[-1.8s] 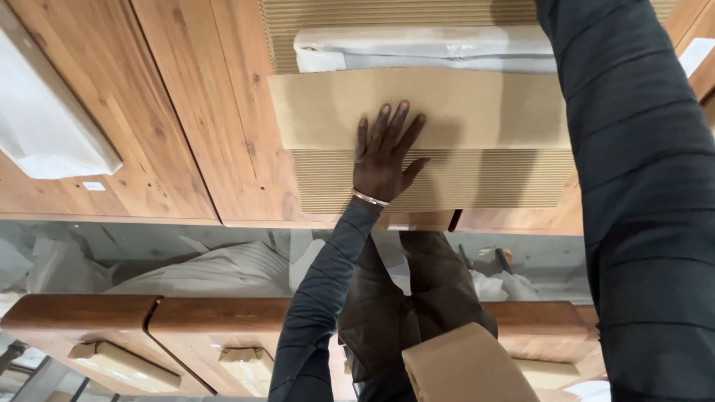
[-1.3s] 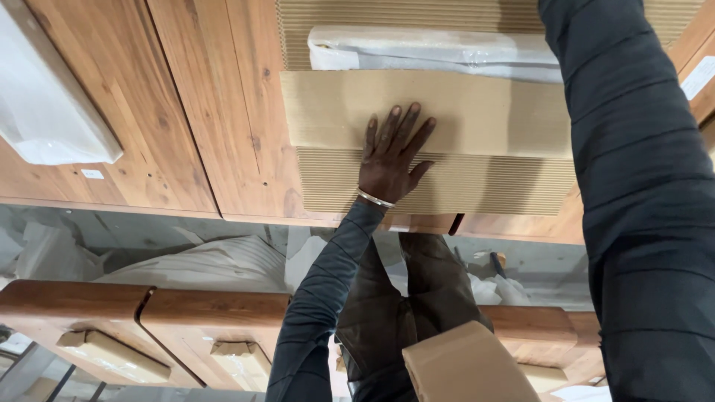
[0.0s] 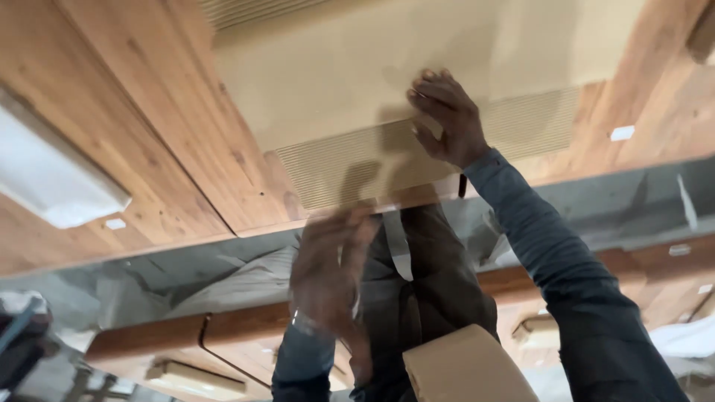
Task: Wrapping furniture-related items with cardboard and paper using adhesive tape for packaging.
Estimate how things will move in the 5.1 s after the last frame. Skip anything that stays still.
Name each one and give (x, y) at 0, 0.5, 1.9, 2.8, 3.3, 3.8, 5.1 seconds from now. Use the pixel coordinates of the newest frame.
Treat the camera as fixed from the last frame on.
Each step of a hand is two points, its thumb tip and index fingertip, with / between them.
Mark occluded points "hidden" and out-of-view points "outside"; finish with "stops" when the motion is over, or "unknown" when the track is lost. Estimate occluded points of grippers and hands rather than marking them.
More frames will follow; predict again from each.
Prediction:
corrugated cardboard wrapping sheet: (413, 56) (401, 77) (457, 42) (457, 44) (429, 55) (427, 51) outside
roll of clear adhesive tape: hidden (481, 269) (434, 98) (437, 95) (445, 142) (435, 164) (439, 47)
left hand: (383, 270)/(368, 228) (454, 257)/(456, 212) outside (416, 60)/(412, 40) (408, 118)/(410, 113) (405, 119)/(409, 116) (192, 76)/(120, 74)
right hand: (415, 122)/(412, 96) (430, 112)/(453, 78) (420, 129)/(429, 99) (429, 123)/(438, 89) (442, 150)/(441, 143) (422, 146)/(430, 148) outside

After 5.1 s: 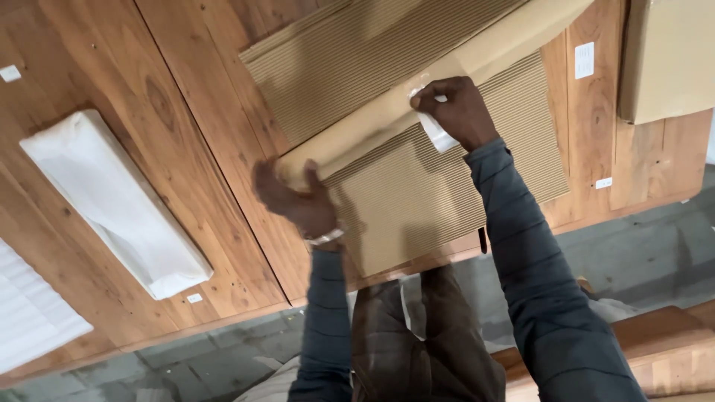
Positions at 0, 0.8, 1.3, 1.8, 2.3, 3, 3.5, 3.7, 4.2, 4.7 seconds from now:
corrugated cardboard wrapping sheet: (419, 98) (448, 81) (451, 85) (477, 131) (453, 133) (440, 172) (426, 151) (427, 156) (426, 149) (431, 145)
roll of clear adhesive tape: (438, 128) (455, 124) (459, 134) (419, 125) (390, 119) (390, 126) (386, 125) (399, 128) (429, 195) (463, 208)
left hand: (304, 156)/(269, 159) (429, 111)/(412, 82) (438, 119)/(413, 94) (450, 177)/(432, 139) (429, 184)/(417, 150) (426, 194)/(423, 177) (422, 175)/(402, 143) (394, 173)/(388, 156) (394, 179)/(383, 148) (432, 186)/(434, 173)
right hand: (413, 102)/(418, 107) (427, 126)/(420, 123) (439, 175)/(440, 170) (404, 187)/(403, 166) (410, 188)/(410, 170) (380, 131)/(381, 104) (364, 107)/(364, 101) (368, 109)/(367, 103) (417, 187)/(411, 183) (433, 199)/(444, 174)

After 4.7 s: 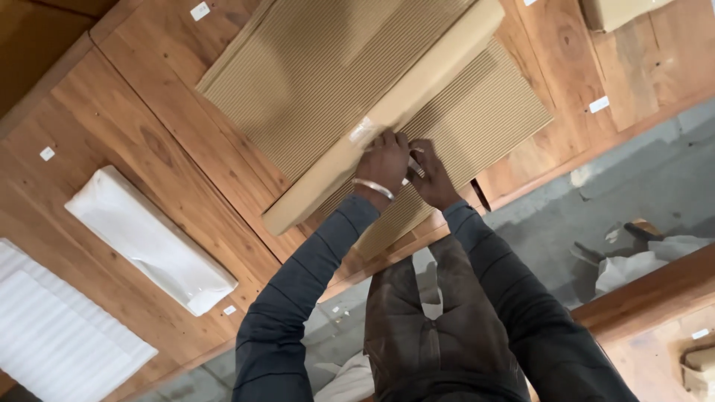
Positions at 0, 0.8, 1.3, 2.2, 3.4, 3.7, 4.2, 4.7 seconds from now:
corrugated cardboard wrapping sheet: (385, 117) (373, 121) (359, 131) (414, 170) (367, 217) (373, 212) (373, 211) (377, 207)
roll of clear adhesive tape: (413, 168) (424, 169) (360, 73) (412, 102) (377, 45) stops
left hand: (398, 156)/(396, 143) (390, 148)/(387, 151) (395, 144)/(389, 147) (366, 228)/(383, 213) (356, 227)/(320, 244) (360, 224)/(330, 234) (357, 217)/(329, 227) (360, 215)/(334, 221)
right hand: (403, 169)/(405, 141) (405, 184)/(402, 175) (341, 100)/(340, 99) (402, 130)/(392, 119) (347, 221)/(312, 232) (351, 218)/(328, 222) (347, 217)/(325, 226) (345, 218)/(321, 219)

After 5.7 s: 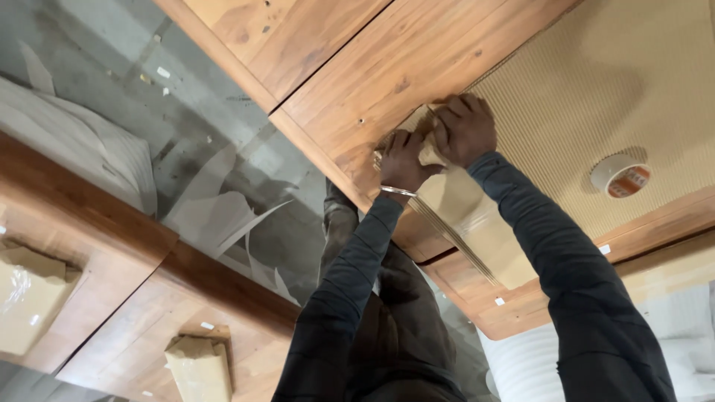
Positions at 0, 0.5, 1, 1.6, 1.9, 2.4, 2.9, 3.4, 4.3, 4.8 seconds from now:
corrugated cardboard wrapping sheet: (464, 207) (466, 201) (468, 201) (490, 197) (483, 204) (537, 245) (635, 284) outside (671, 372) outside
white foam-wrapped furniture part: hidden hidden hidden hidden hidden hidden hidden outside (653, 380) (612, 370)
left hand: (442, 175)/(423, 139) (435, 166)/(401, 151) (435, 165)/(421, 135) (454, 162)/(449, 121) (451, 154)/(443, 114) (461, 163)/(454, 127) (477, 169)/(465, 156) (678, 401)/outside outside outside/(692, 382)
right hand: (434, 125)/(438, 118) (439, 122)/(444, 115) (442, 123)/(441, 104) (498, 169)/(526, 152) (547, 256)/(564, 266) (605, 312)/(601, 301) outside outside outside/(669, 366) outside/(665, 388)

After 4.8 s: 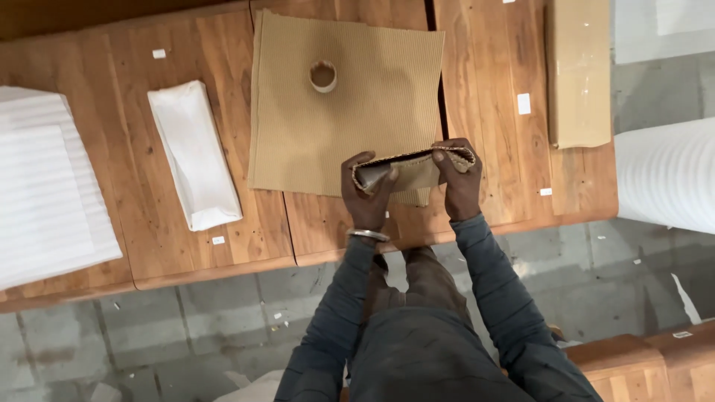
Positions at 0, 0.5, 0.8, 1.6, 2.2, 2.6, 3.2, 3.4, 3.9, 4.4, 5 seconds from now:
corrugated cardboard wrapping sheet: (411, 173) (414, 171) (408, 175) (412, 166) (407, 152) (396, 145) (405, 137) (405, 142) (393, 142) (390, 136) (399, 150)
left hand: (398, 172)/(371, 153) (400, 171)/(380, 165) (393, 171)/(376, 166) (396, 166)/(382, 162) (383, 144)/(363, 135) (371, 144)/(346, 143) (389, 138)/(380, 125) (391, 132)/(386, 130) (380, 125)/(357, 87) (365, 124)/(377, 112) (399, 133)/(391, 127)
right hand: (437, 153)/(438, 146) (429, 163)/(443, 154) (429, 165)/(445, 161) (452, 166)/(448, 145) (439, 153)/(440, 142) (427, 136)/(430, 138) (436, 128)/(439, 128) (445, 121)/(445, 123) (427, 118)/(425, 111) (424, 110)/(417, 101) (411, 128)/(401, 97)

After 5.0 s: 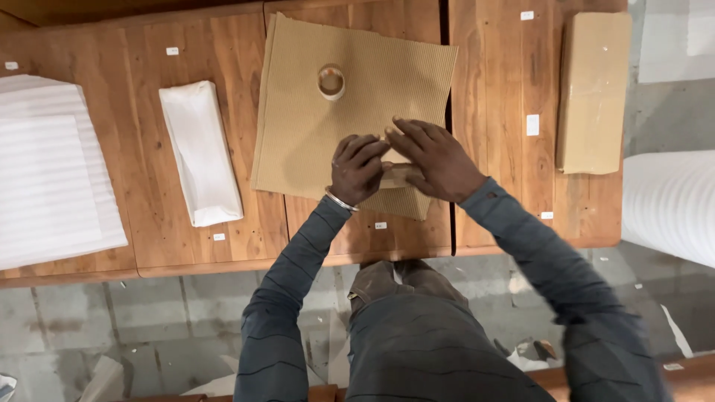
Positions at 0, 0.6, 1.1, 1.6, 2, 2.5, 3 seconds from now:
corrugated cardboard wrapping sheet: (395, 173) (407, 175) (409, 187) (400, 206) (383, 184) stops
roll of clear adhesive tape: (331, 83) (331, 83) (341, 84) (408, 129) (406, 144) (407, 126) (406, 151)
left hand: (392, 163)/(384, 158) (412, 199)/(414, 182) (406, 214)/(418, 200) (405, 207)/(411, 201) (364, 150)/(355, 129) (408, 80)/(407, 85) (392, 143)/(394, 141)
right hand: (402, 162)/(394, 131) (367, 98)/(353, 81) (343, 82)/(356, 84) (398, 153)/(408, 123) (402, 171)/(402, 156) (404, 150)/(406, 140) (409, 162)/(399, 153)

